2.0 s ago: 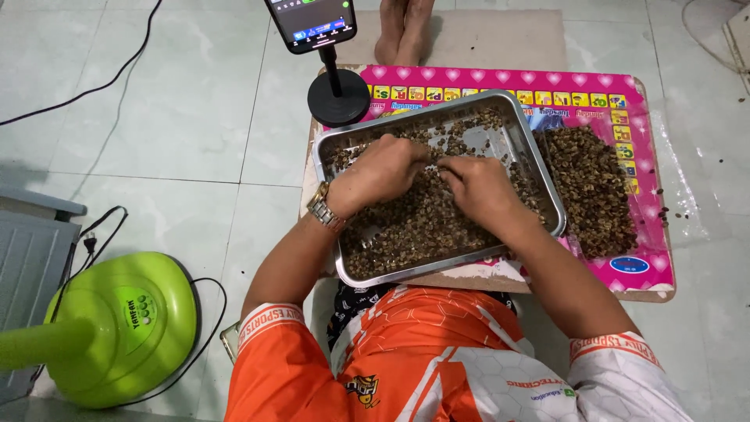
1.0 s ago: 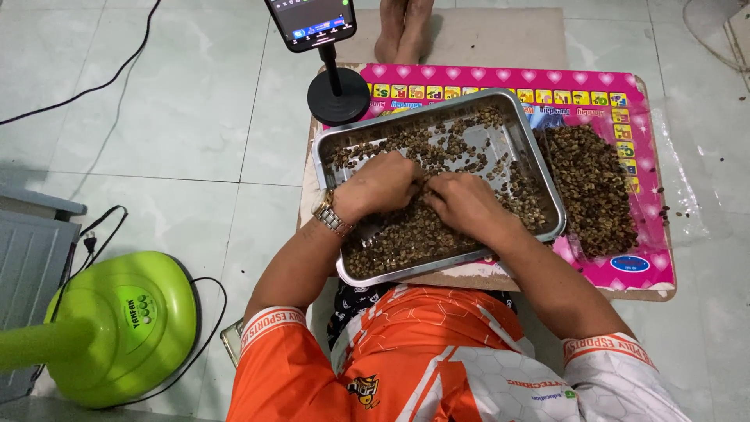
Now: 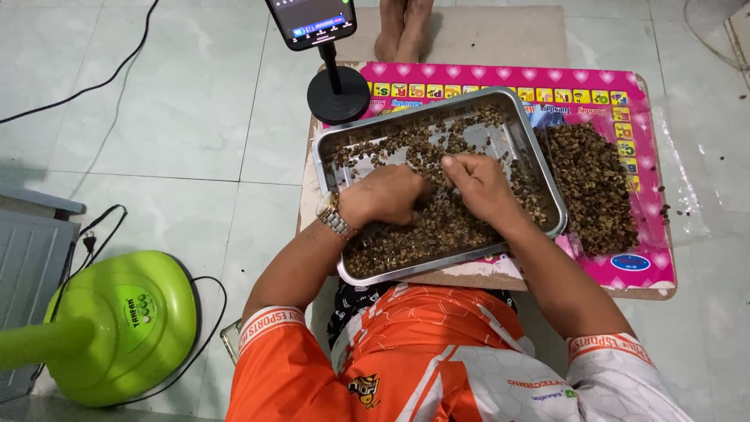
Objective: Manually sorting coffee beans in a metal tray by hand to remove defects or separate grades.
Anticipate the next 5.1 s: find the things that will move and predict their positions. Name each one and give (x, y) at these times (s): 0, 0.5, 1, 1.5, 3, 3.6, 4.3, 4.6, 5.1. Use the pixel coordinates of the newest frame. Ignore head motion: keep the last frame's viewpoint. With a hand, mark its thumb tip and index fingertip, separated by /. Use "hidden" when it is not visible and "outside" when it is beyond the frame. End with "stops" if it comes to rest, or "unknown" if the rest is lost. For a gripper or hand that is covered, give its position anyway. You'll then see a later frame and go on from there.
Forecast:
left hand: (411, 218)/(413, 206) (430, 172)/(435, 170) (432, 188)/(430, 186) (428, 195)/(430, 186) outside outside (342, 171)/(342, 182) (410, 202)/(406, 184) (408, 211)/(405, 190)
right hand: (450, 155)/(453, 185) (446, 163)/(442, 182) (468, 157)/(474, 182) (582, 146)/(585, 151) (427, 205)/(432, 193) (426, 205)/(432, 193) (425, 199)/(433, 188) (424, 214)/(433, 185) (424, 210)/(432, 187)

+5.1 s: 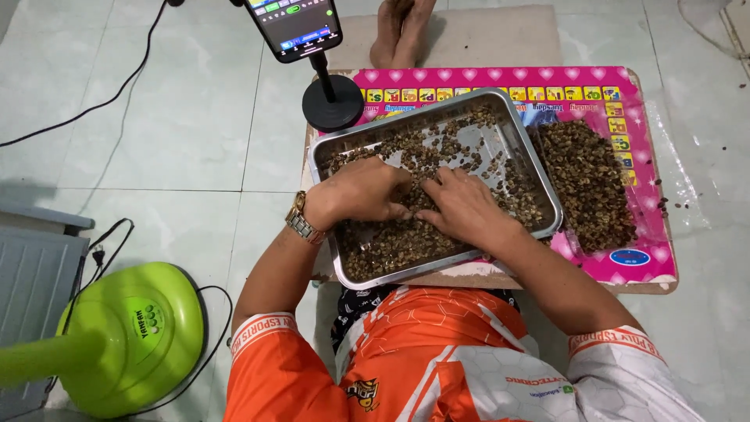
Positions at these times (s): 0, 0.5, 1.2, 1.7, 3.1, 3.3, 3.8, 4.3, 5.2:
left hand: (403, 215)/(401, 194) (404, 212)/(403, 189) (405, 220)/(402, 195) (395, 231)/(389, 213) (393, 240)/(384, 222) (392, 235)/(387, 226) (393, 225)/(392, 222) (391, 219)/(395, 213) (395, 219)/(396, 214)
right hand: (423, 213)/(430, 190) (421, 212)/(429, 190) (412, 222)/(421, 194) (415, 227)/(419, 196) (419, 231)/(421, 206) (426, 216)/(425, 207) (433, 205)/(430, 204) (434, 200)/(428, 198) (428, 206)/(432, 205)

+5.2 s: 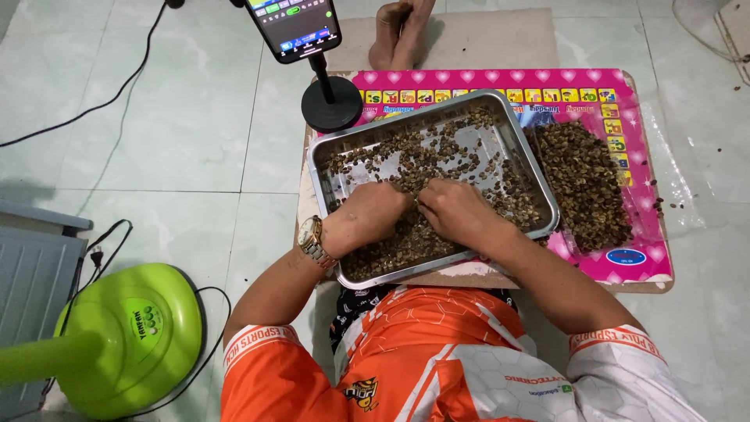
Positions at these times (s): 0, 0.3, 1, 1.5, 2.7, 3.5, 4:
left hand: (393, 220)/(395, 214) (393, 220)/(393, 214) (399, 227)/(395, 217) (393, 219)/(391, 216) (398, 217)/(398, 214) outside (266, 15)/outside

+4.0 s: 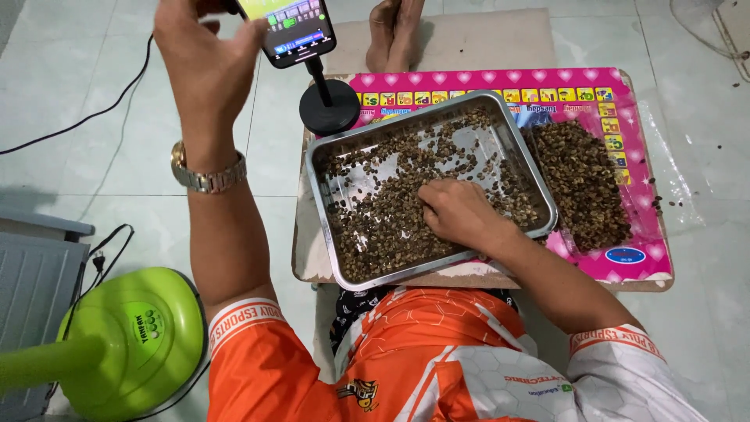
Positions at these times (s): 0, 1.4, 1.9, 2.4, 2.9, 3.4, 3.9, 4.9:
left hand: (263, 17)/outside outside (257, 4)/outside (205, 41)/(146, 8) (369, 237)/(369, 223) (386, 211)/(386, 211) (404, 180)/(411, 177) (408, 218)/(410, 212)
right hand: (438, 204)/(435, 206) (438, 205)/(436, 208) (437, 205)/(434, 206) (438, 203)/(436, 206) (430, 208)/(429, 205) (424, 216)/(424, 213) (430, 188)/(426, 188) (427, 224)/(431, 203)

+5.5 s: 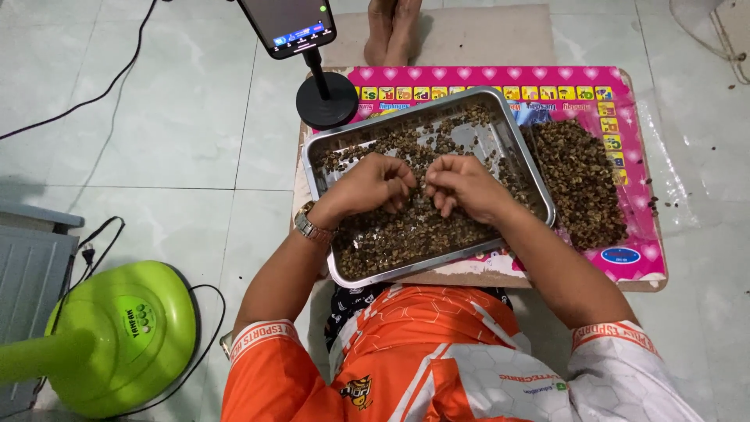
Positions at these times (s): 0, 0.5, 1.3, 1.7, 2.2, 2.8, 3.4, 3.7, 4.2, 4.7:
left hand: (399, 184)/(411, 186) (402, 221)/(404, 211) (403, 207)/(405, 202) (401, 213)/(407, 210) (401, 196)/(413, 193) (409, 192)/(414, 189) (436, 176)/(436, 173) (411, 183)/(419, 172) (346, 145)/(344, 132) (360, 126)/(374, 123)
right hand: (432, 176)/(429, 179) (426, 223)/(431, 212) (428, 189)/(438, 198) (429, 212)/(425, 202) (431, 212)/(430, 208) (431, 177)/(439, 197) (475, 152)/(473, 164) (583, 127)/(572, 113) (535, 139)/(548, 135) (519, 163)/(526, 144)

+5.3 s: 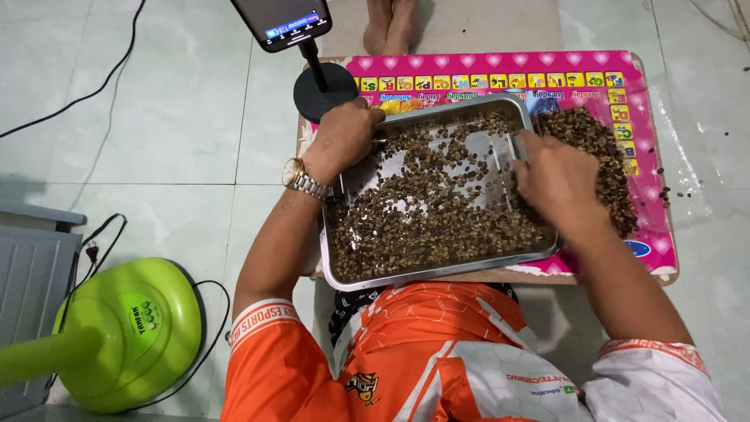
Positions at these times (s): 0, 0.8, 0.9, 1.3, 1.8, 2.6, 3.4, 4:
left hand: (365, 127)/(379, 124) (397, 214)/(404, 213) (404, 203)/(411, 201) (424, 174)/(430, 167) (430, 178)/(429, 170) (404, 189)/(407, 183) (403, 200)/(384, 166) (370, 201)/(362, 176)
right hand: (520, 167)/(523, 137) (429, 217)/(428, 214) (433, 207)/(434, 203) (446, 172)/(441, 174) (447, 185)/(435, 174) (544, 155)/(534, 144) (427, 202)/(431, 178) (424, 203)/(429, 180)

